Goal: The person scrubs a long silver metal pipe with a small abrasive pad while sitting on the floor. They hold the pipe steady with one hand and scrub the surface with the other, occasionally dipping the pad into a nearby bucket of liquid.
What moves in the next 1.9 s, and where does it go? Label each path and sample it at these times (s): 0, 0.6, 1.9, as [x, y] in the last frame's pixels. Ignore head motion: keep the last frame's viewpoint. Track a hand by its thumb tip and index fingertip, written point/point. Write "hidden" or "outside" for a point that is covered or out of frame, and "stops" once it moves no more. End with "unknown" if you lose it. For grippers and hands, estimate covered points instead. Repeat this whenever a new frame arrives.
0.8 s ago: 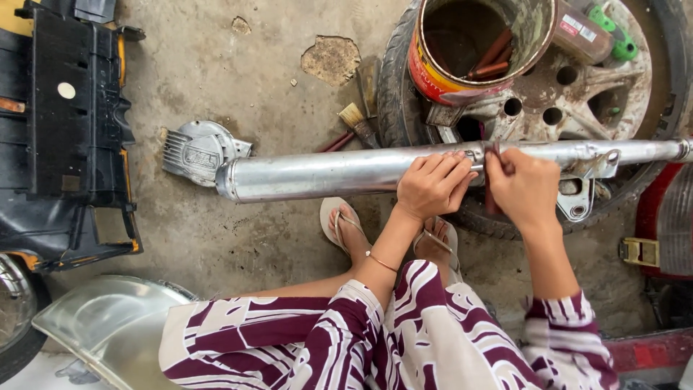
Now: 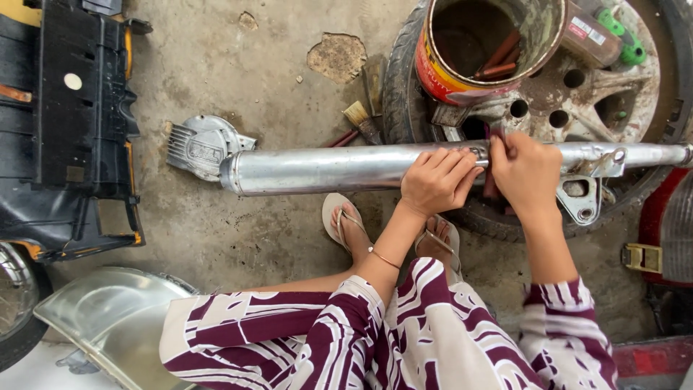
small dark red abrasive pad: [495, 141] [496, 166] [499, 145]
left hand: [477, 168]/[474, 160] [478, 168]/[475, 159] [483, 132]/[472, 125]
right hand: [494, 141]/[508, 158] [495, 172]/[506, 187] [497, 144]/[497, 163]

